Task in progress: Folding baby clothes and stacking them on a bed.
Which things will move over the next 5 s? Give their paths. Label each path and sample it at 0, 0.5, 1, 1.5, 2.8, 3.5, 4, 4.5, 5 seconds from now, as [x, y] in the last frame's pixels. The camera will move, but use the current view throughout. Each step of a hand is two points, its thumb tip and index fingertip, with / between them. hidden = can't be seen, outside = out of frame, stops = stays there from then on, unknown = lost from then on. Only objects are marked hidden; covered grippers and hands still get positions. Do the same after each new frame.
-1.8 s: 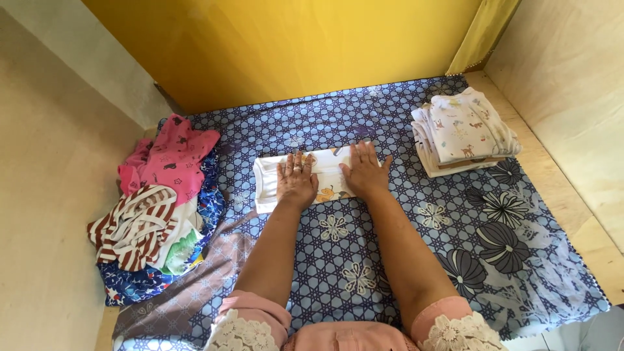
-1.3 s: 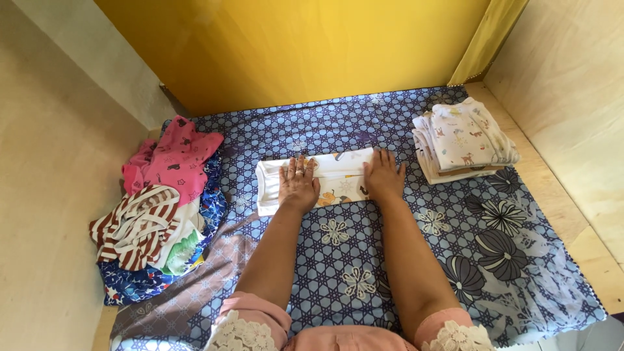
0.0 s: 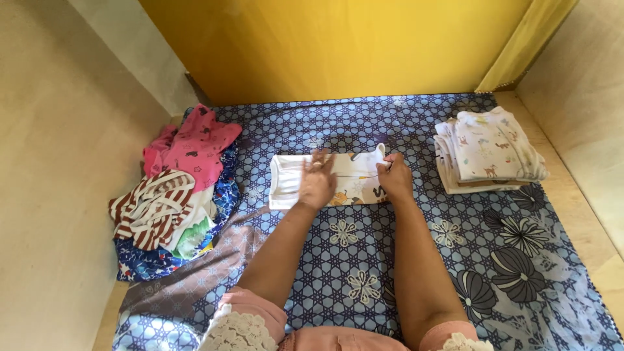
white baby shirt with orange print: [330, 179] [314, 179] [302, 175] [303, 178] [301, 177] [301, 177] [306, 178] stops
left hand: [335, 174]/[332, 152] [331, 170]/[332, 161] [288, 171]/[291, 161] [286, 179]/[281, 160] [298, 174]/[295, 153] [287, 174]/[287, 153] [272, 166]/[281, 155] [270, 168]/[281, 155] [267, 171]/[282, 156]
right hand: [378, 165]/[388, 159] [345, 166]/[338, 163] [319, 184]/[310, 164] [311, 193]/[305, 173] [305, 173]/[306, 156] [306, 174]/[316, 153] [297, 190]/[299, 179] [284, 205]/[276, 199] [288, 210]/[278, 201]

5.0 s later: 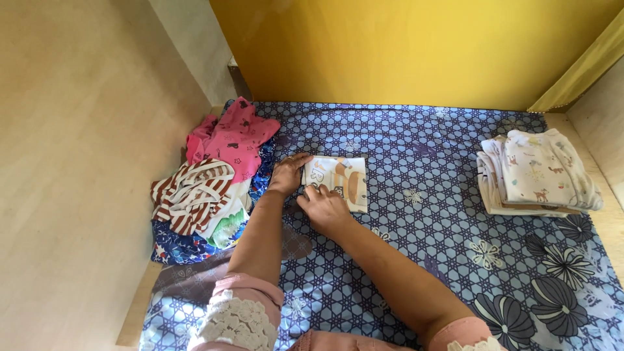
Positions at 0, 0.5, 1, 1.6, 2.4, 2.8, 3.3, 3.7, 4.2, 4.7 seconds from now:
white baby shirt with orange print: [335, 183] [335, 184] [337, 174] [370, 178] [382, 204] [383, 192] stops
left hand: [295, 171]/[311, 158] [294, 174]/[310, 158] [302, 177]/[315, 161] [338, 164]/[336, 162] [353, 173]/[355, 172] [358, 165]/[355, 154] [378, 184]/[374, 162] [378, 186]/[372, 163] [374, 183]/[373, 164] [377, 188]/[372, 167]
right hand: [314, 212]/[305, 202] [313, 206]/[303, 188] [329, 180]/[325, 164] [393, 158]/[394, 143] [401, 180]/[400, 167] [410, 170]/[412, 163] [394, 178]/[394, 160] [387, 180]/[391, 161] [392, 178]/[394, 160] [383, 186]/[387, 167]

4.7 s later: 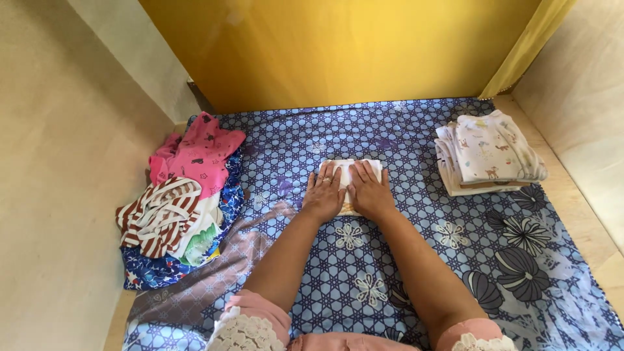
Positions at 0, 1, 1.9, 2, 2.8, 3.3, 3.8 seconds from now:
left hand: [345, 189]/[338, 168] [326, 169]/[325, 158] [326, 171]/[326, 162] [327, 171]/[326, 163] [318, 175]/[320, 177] [316, 178]/[328, 175] [320, 174]/[328, 168]
right hand: [350, 186]/[352, 167] [374, 169]/[375, 157] [373, 170]/[382, 163] [373, 171]/[382, 163] [384, 171]/[375, 157] [375, 182]/[364, 176] [371, 176]/[363, 169]

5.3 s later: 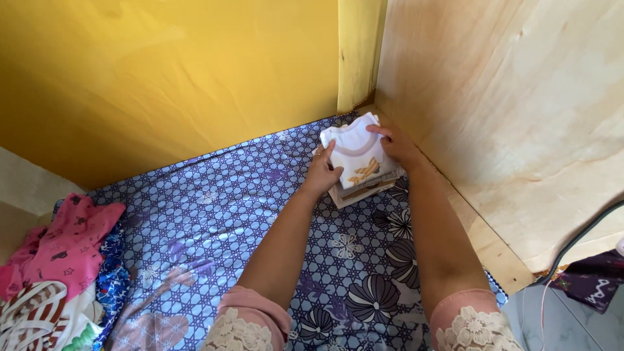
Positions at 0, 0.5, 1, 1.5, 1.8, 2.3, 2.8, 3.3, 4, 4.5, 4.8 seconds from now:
white baby shirt with orange print: [358, 153] [353, 171] stops
red and white striped baby tank top: [31, 317] [31, 317] [31, 317] [31, 317] [31, 317] [31, 317] [31, 317] [31, 317] [35, 342] [50, 324] [167, 241]
left hand: [341, 169]/[332, 140] [346, 165]/[341, 145] [346, 166]/[338, 147] [345, 166]/[337, 147] [339, 169]/[330, 148] [288, 185]/[275, 166] [223, 219]/[207, 200] [127, 275]/[101, 261] [41, 334]/[34, 328] [54, 298]/[46, 291] [137, 233]/[138, 226]
right hand: [384, 141]/[368, 130] [348, 144]/[348, 127] [346, 149]/[348, 134] [345, 148]/[348, 133] [344, 148]/[347, 134] [320, 157]/[325, 136] [263, 186]/[268, 160] [170, 240]/[169, 216] [80, 317]/[63, 293] [113, 308]/[96, 278] [170, 266]/[164, 251]

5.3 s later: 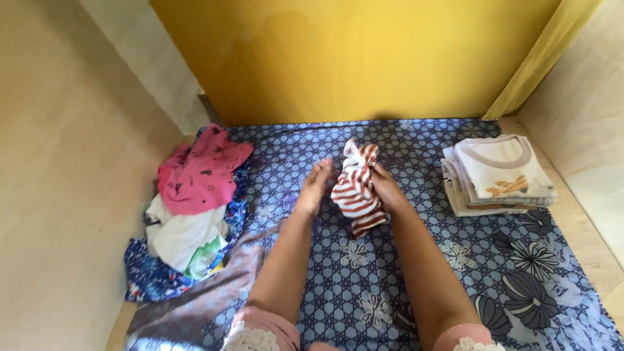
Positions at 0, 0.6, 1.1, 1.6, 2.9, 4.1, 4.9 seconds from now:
red and white striped baby tank top: [358, 189] [345, 196] [334, 192] [345, 187] [352, 174] [353, 177] [345, 171]
left hand: [326, 165]/[332, 163] [325, 178]/[331, 179] [311, 169]/[330, 163] [315, 172]/[318, 168] [313, 185]/[316, 170] [312, 171]/[314, 167] [305, 151]/[305, 151]
right hand: [366, 168]/[361, 160] [348, 184]/[350, 174] [352, 192]/[347, 181] [381, 168]/[377, 168] [399, 164]/[400, 161] [348, 192]/[355, 188] [370, 156]/[373, 154]

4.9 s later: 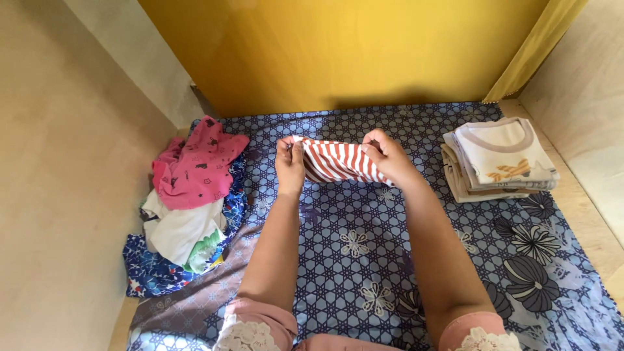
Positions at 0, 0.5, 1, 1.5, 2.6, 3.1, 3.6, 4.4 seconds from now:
red and white striped baby tank top: [340, 161] [360, 167] [359, 157] [345, 196] [340, 203] stops
left hand: [298, 143]/[298, 142] [325, 159]/[329, 143] [290, 158]/[292, 146] [269, 153]/[267, 146] [301, 162]/[305, 159] [324, 165]/[323, 148] [320, 157]/[320, 152] [290, 165]/[287, 164]
right hand: [365, 145]/[368, 143] [393, 132]/[393, 123] [422, 119]/[422, 113] [439, 120]/[435, 118] [383, 151]/[379, 143] [380, 155]/[379, 143] [387, 150]/[389, 146] [319, 175]/[316, 159]

